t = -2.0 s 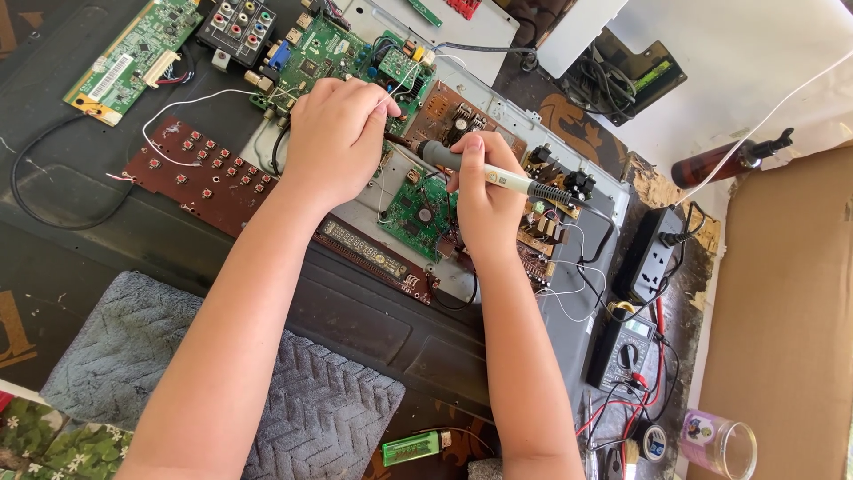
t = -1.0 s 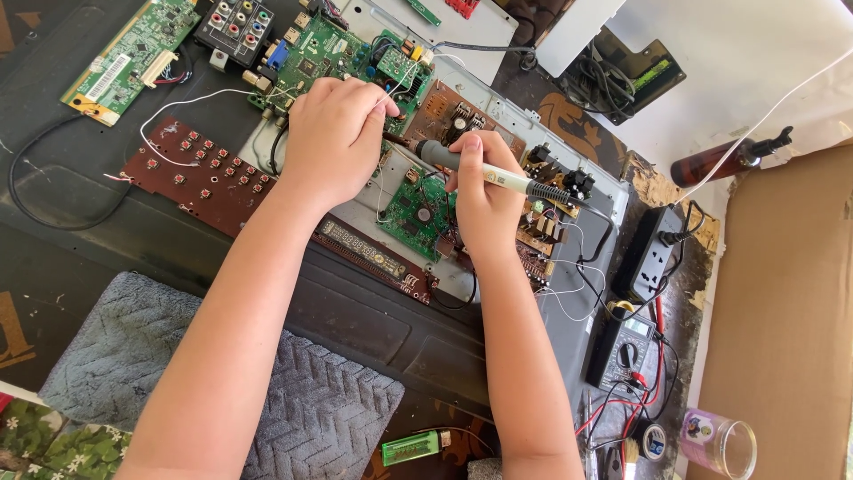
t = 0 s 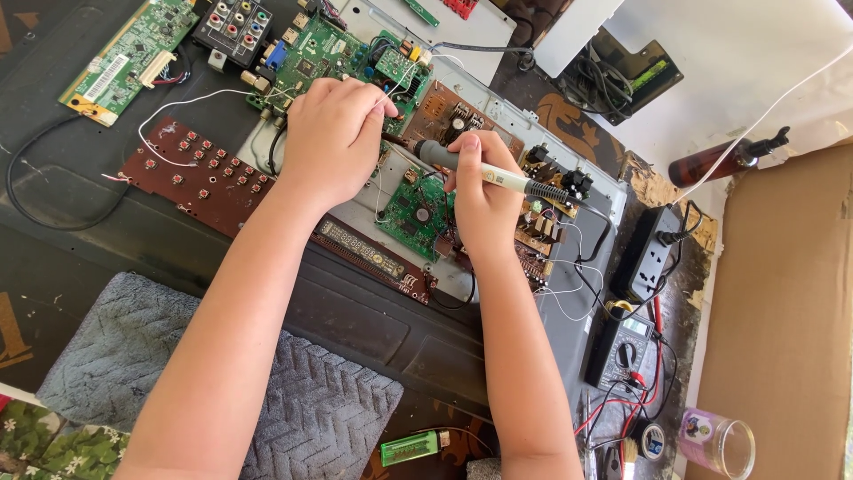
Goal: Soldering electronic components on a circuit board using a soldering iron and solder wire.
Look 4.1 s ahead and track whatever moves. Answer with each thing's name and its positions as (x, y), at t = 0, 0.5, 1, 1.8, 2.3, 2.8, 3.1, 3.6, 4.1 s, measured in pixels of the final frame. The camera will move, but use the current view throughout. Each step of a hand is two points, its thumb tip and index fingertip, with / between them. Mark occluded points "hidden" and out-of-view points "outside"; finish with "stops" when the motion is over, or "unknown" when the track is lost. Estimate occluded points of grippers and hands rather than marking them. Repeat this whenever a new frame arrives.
white and grey soldering iron: (482, 173) (482, 171) (492, 165) (505, 166) (472, 176) (476, 163) (475, 172) (472, 173) (492, 153)
thin silvery solder wire: (397, 84) (398, 84) (397, 83) (395, 72) (374, 59) (386, 60) (393, 66) (388, 61) (381, 59)
left hand: (373, 103)/(393, 121) (375, 104)/(392, 121) (373, 101)/(395, 118) (367, 95)/(395, 109) (341, 81)/(373, 79) (358, 94)/(385, 93) (356, 88)/(384, 90) (359, 83)/(389, 88) (354, 79)/(386, 84)
right hand: (471, 141)/(449, 155) (472, 141)/(450, 155) (488, 136)/(460, 154) (500, 134)/(471, 138) (444, 139)/(437, 136) (448, 131)/(449, 126) (449, 135)/(446, 137) (443, 137)/(442, 143) (476, 118)/(463, 132)

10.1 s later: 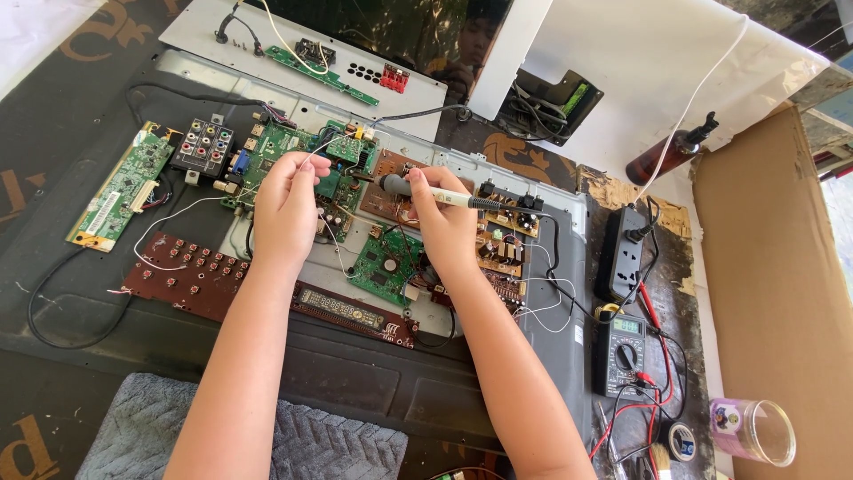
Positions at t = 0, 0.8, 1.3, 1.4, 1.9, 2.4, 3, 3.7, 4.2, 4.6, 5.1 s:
white and grey soldering iron: (437, 193) (434, 197) (437, 197) (433, 198) (426, 201) (420, 206) (420, 207) (394, 231) (402, 222) (406, 218) (407, 218)
right hand: (416, 172)/(404, 182) (414, 175)/(402, 184) (420, 173)/(403, 183) (416, 174)/(399, 185) (407, 176)/(396, 184) (397, 182)/(391, 191) (398, 183)/(393, 196) (368, 208)/(367, 212) (380, 198)/(378, 205) stops

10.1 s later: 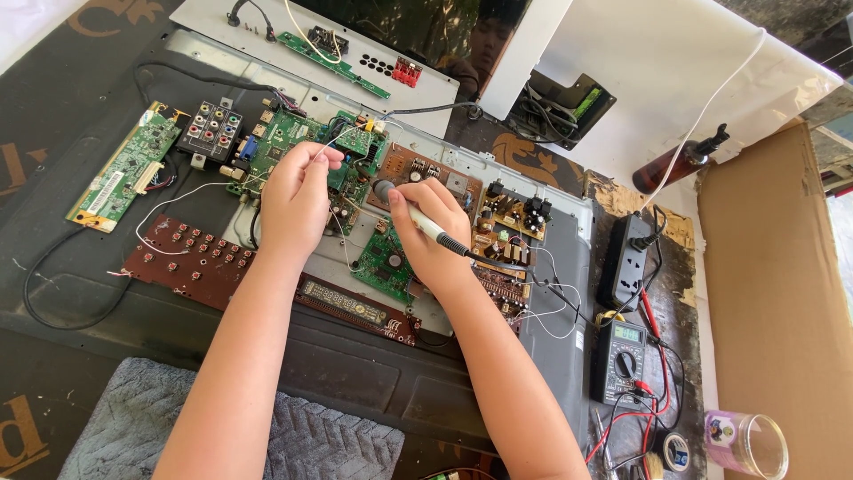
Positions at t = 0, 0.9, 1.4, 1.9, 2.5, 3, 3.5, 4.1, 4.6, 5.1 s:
white and grey soldering iron: (417, 215) (439, 212) (432, 213) (424, 214) (413, 217) (411, 218) (408, 221) (409, 222) (406, 225) (403, 228)
thin silvery solder wire: (333, 139) (337, 163) stops
left hand: (320, 161)/(343, 162) (283, 147)/(305, 139) (297, 152)/(320, 145) (301, 155)/(323, 146) (302, 157)/(326, 149) stops
right hand: (396, 188)/(390, 199) (420, 183)/(405, 194) (415, 185)/(401, 196) (401, 188)/(387, 193) (388, 192)/(381, 199) (388, 192)/(379, 200) (382, 200)/(375, 206) (382, 200)/(376, 208) (380, 204)/(375, 210) (376, 208)/(371, 212)

